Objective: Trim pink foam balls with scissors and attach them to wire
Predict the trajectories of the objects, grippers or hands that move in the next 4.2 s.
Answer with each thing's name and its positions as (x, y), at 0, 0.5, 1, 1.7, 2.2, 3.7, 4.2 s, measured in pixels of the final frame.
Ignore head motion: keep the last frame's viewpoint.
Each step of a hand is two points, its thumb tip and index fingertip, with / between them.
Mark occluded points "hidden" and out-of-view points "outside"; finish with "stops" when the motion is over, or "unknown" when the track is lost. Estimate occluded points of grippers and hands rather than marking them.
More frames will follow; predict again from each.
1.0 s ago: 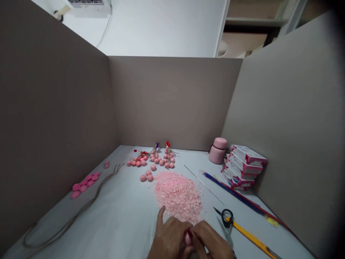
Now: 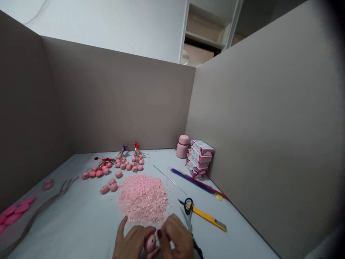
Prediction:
pale pink ball with a hole: (150, 242) (147, 236) (139, 232) (137, 219) (142, 226) (140, 232) (141, 238)
thin bent wire: (170, 230) (177, 228) (203, 227) (200, 232) (194, 235) (163, 244) hidden
left hand: (152, 240)/(154, 235) (148, 237)/(150, 227) (143, 236)/(141, 223) (134, 216)/(140, 215) (141, 219)/(142, 230) (136, 229)/(138, 244) (138, 226)/(144, 229)
right hand: (165, 229)/(163, 244) (180, 221)/(177, 236) (197, 223)/(193, 231) (191, 227)/(187, 234) (188, 230)/(182, 238) (158, 237)/(159, 255) (156, 240)/outside

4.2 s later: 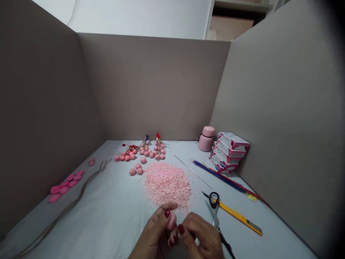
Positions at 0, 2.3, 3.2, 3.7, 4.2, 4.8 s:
pale pink ball with a hole: (171, 220) (156, 205) (157, 206) (161, 209) (170, 219) (168, 217)
left hand: (168, 209)/(172, 213) (163, 207)/(158, 200) (161, 208)/(161, 199) (164, 210)/(164, 202) (180, 221)/(174, 211) (175, 217)/(172, 210)

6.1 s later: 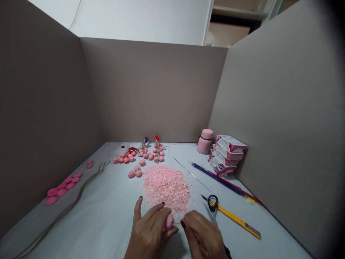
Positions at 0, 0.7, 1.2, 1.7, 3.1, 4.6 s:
pale pink ball with a hole: (169, 222) (170, 228) (171, 225) (172, 232) (167, 221) (133, 185)
thin bent wire: (182, 222) hidden hidden hidden (246, 233) (244, 213)
left hand: (175, 223)/(172, 215) (175, 224)/(174, 216) (175, 225)/(173, 219) (165, 223)/(164, 234) (171, 225)/(166, 214) (134, 188)/(131, 185)
right hand: (186, 224)/(184, 239) (184, 223)/(186, 244) (182, 228)/(184, 246) (185, 234)/(185, 251) (229, 219)/(226, 245) (217, 208)/(212, 215)

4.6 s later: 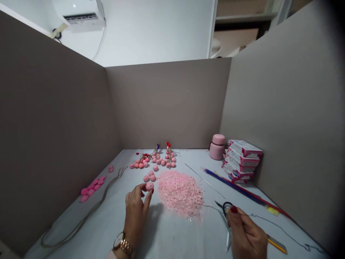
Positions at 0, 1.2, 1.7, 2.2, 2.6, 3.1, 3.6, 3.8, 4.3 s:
thin bent wire: (256, 217) (246, 207) (235, 202) (223, 195) (214, 199) (220, 198) (220, 197) (214, 197) (216, 198)
right hand: (227, 210)/(224, 219) (238, 190)/(230, 187) unknown

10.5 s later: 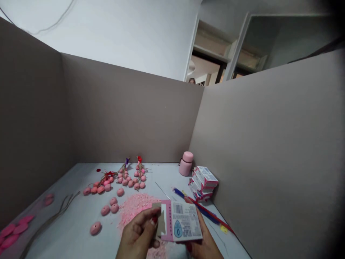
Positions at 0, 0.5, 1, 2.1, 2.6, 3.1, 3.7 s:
white and pink soap box: (180, 221) (175, 214) (171, 221) (208, 169) stops
bright pink soap bar: hidden hidden hidden (144, 206) (152, 209) (155, 235) outside
left hand: (160, 215)/(161, 212) (163, 213)/(166, 214) (166, 221)/(167, 218) (142, 203)/(141, 199) (153, 210)/(153, 204) (140, 235)/(139, 218) outside
right hand: (194, 245)/(185, 199) (180, 236)/(187, 188) (177, 245)/(178, 193) (206, 173)/(219, 169) (181, 194)/(177, 192) (163, 222)/(162, 215) outside

